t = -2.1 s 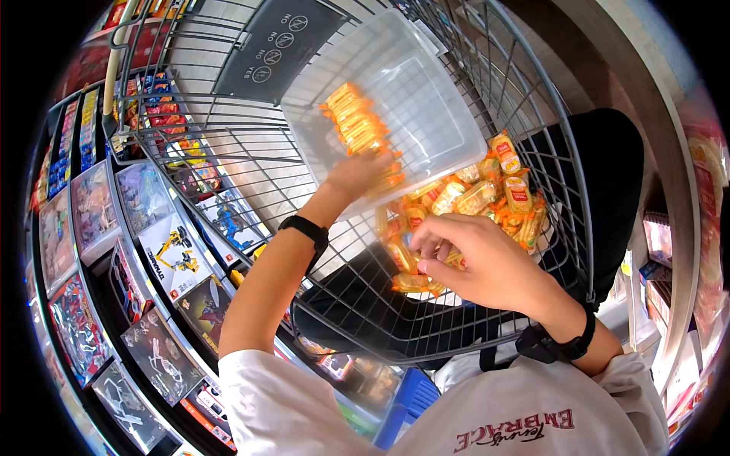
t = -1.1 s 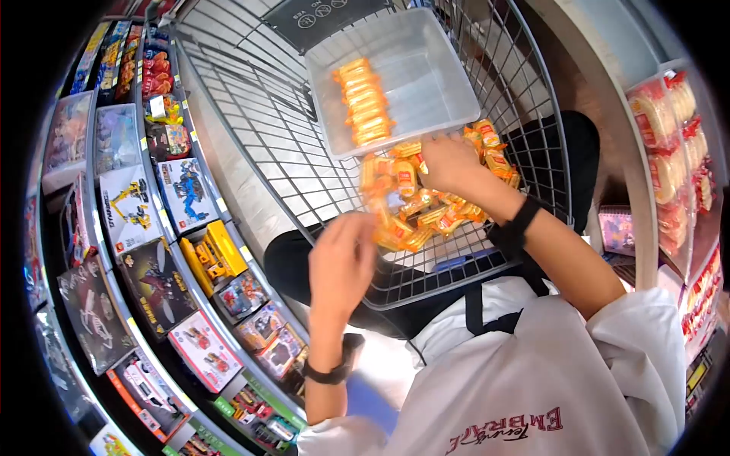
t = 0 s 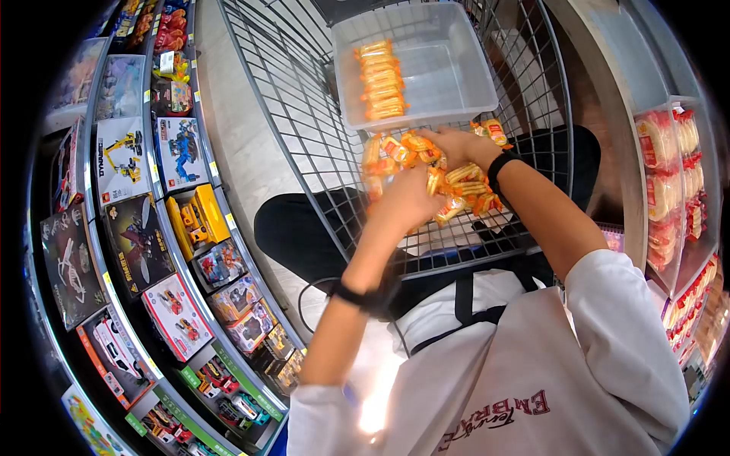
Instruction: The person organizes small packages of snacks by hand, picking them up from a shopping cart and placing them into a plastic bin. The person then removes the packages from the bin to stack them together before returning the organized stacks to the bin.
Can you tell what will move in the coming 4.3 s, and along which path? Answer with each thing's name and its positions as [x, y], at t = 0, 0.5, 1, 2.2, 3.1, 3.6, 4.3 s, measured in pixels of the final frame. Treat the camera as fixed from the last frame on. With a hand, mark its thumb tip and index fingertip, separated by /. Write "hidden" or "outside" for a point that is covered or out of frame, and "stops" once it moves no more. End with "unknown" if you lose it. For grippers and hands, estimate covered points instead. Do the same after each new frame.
bunch of orange snack packets: [431, 155] [418, 167] [402, 143] [423, 180] [432, 173] [422, 178] [418, 168]
left hand: [432, 192]/[416, 168] [415, 206]/[412, 188] [399, 189]/[365, 161] [427, 204]/[385, 145] [352, 183]/[374, 150] [397, 175]/[384, 148] [382, 170]/[364, 153]
right hand: [448, 172]/[418, 131] [446, 172]/[418, 134] [410, 160]/[394, 118] [439, 194]/[419, 149] [462, 184]/[434, 147] [445, 183]/[425, 162] [436, 174]/[420, 148]

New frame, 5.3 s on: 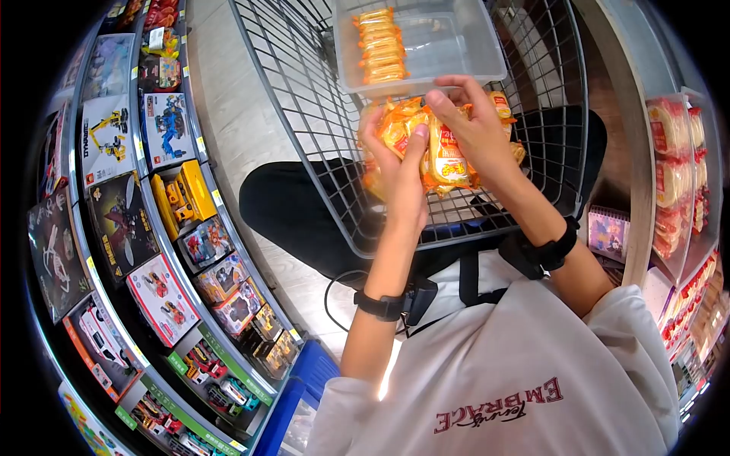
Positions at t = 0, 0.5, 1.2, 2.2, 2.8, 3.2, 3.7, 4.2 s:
bunch of orange snack packets: [431, 142] [422, 145] [407, 146] [378, 141] [374, 150] [375, 147] [375, 144] [362, 87]
left hand: [421, 124]/[386, 106] [440, 138]/[387, 111] [407, 149]/[383, 114] [346, 158]/[377, 116] [317, 164]/[376, 116] [329, 155]/[376, 112] [342, 150]/[382, 112] [390, 118]/[351, 89]
right hand: [427, 96]/[431, 83] [420, 115]/[419, 93] [418, 195]/[406, 89] [395, 205]/[390, 89] [403, 115]/[392, 100] [417, 102]/[420, 76] [399, 184]/[389, 107] [412, 144]/[381, 67]

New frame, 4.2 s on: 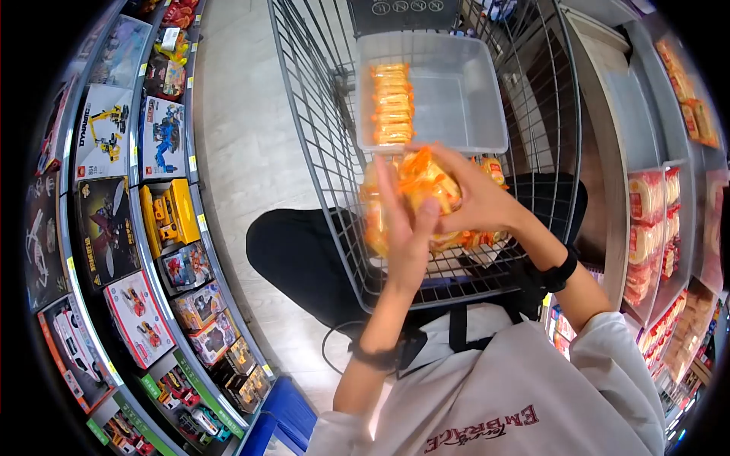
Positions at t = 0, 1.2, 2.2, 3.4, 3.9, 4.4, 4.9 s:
bunch of orange snack packets: [427, 182] [430, 81] stops
bunch of orange snack packets: hidden [443, 192] [443, 192] [443, 225] [448, 227] [453, 213] [481, 208]
left hand: [426, 199]/[384, 157] [368, 171]/[361, 143] [362, 172]/[359, 146] [354, 173]/[356, 162] [353, 172]/[355, 163] [352, 173]/[355, 162] [461, 215]/[446, 185]
right hand: [433, 218]/[414, 142] [431, 93]/[449, 53] [441, 97]/[450, 97] [448, 249]/[426, 204] [450, 246]/[445, 221] [457, 228]/[443, 202] [483, 192]/[462, 166]

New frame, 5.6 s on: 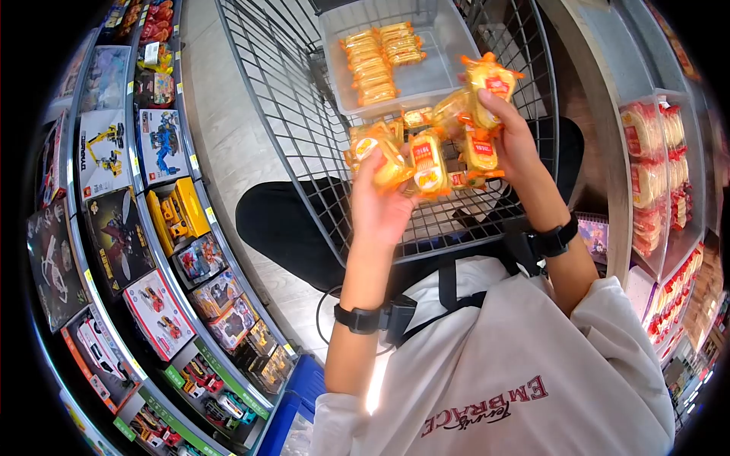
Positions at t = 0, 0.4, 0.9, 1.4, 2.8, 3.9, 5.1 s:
bunch of orange snack packets: [447, 135] [434, 150] [446, 141] [444, 134] [416, 162] [429, 166] [434, 165]
left hand: [378, 146]/[393, 136] [380, 149]/[389, 123] [420, 163]/[408, 138] [399, 151]/[383, 131] [407, 151]/[353, 129] [406, 165]/[389, 124] [411, 181]/[404, 140]
right hand: [482, 91]/[462, 81] [446, 144]/[444, 115] [447, 137]/[454, 104] [470, 117]/[458, 104] [455, 141]/[433, 127] [458, 169]/[428, 138] [476, 173]/[440, 137]

